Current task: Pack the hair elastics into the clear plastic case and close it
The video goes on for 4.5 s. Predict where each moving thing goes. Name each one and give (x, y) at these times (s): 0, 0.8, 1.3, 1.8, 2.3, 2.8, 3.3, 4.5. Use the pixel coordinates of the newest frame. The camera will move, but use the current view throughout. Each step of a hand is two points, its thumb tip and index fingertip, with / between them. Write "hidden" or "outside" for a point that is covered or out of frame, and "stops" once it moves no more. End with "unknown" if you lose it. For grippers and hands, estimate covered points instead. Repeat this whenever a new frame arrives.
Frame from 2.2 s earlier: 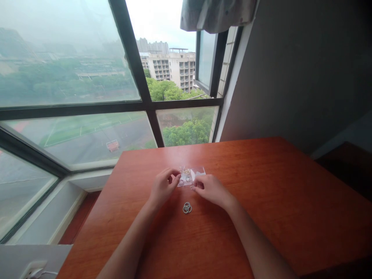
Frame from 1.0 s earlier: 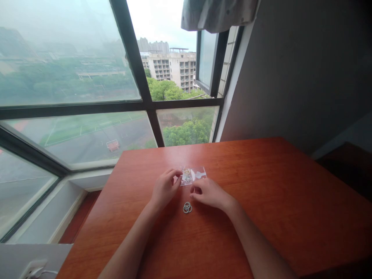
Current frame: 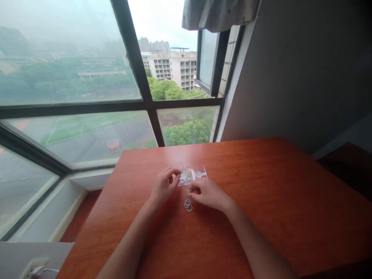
small pale hair elastic: (189, 193) (188, 184) hidden hidden hidden hidden hidden hidden
small pale hair elastic: (188, 202) (188, 202) (188, 202) (189, 201) (188, 201) (190, 197) (190, 184) hidden
left hand: (178, 177)/(181, 176) (183, 180)/(185, 181) (176, 176)/(178, 175) (176, 175)/(178, 175) (175, 176)/(179, 175) (176, 177)/(179, 176) (189, 184)/(191, 185) (176, 174)/(177, 175)
right hand: (191, 195)/(191, 196) (195, 188)/(195, 189) (194, 194)/(193, 195) (193, 202)/(191, 200) (190, 202)/(189, 200) (191, 201)/(191, 201) (194, 187)/(195, 190) (191, 199)/(191, 198)

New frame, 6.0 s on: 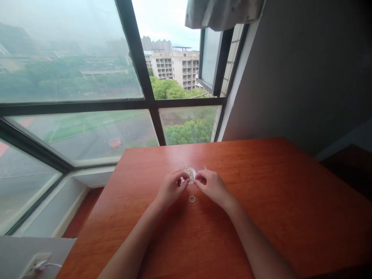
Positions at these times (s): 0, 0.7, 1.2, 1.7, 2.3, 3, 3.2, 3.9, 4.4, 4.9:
small cream hair elastic: (192, 199) (192, 199) (192, 199) (191, 200) (191, 200) (191, 180) (193, 178) hidden hidden hidden
left hand: (188, 180)/(189, 182) (181, 176)/(183, 176) (177, 174)/(179, 174) (177, 174)/(179, 174) (178, 175)/(180, 175) (185, 178)/(187, 180) (186, 176)/(186, 178) (184, 180)/(180, 163) (183, 181)/(182, 167) (183, 182)/(183, 167)
right hand: (196, 182)/(197, 183) (195, 197)/(196, 197) (196, 198)/(196, 198) (194, 200)/(195, 199) (193, 198)/(193, 198) (199, 179)/(198, 180) (201, 178)/(199, 179) (207, 174)/(209, 167) (200, 176)/(202, 162) (189, 185)/(188, 167)

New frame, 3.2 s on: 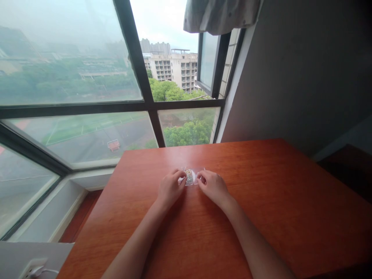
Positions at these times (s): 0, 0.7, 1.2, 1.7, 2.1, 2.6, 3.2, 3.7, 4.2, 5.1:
clear plastic case with hinged lid: (192, 177) (191, 177) (189, 176) (185, 178) (185, 179) (187, 181) stops
left hand: (185, 178)/(186, 179) (183, 182)/(179, 165) (183, 183)/(181, 169) (183, 184)/(182, 169) (181, 185)/(182, 169) (185, 190)/(184, 172) (185, 190)/(184, 179) (186, 192)/(183, 171) (187, 193)/(184, 172) (187, 191)/(186, 174)
right hand: (200, 180)/(198, 181) (206, 176)/(208, 169) (199, 178)/(201, 164) (189, 187)/(187, 169) (190, 187)/(187, 175) (190, 189)/(188, 174) (192, 187)/(190, 173) (193, 186)/(190, 172) (190, 191)/(185, 179) (192, 192)/(188, 177)

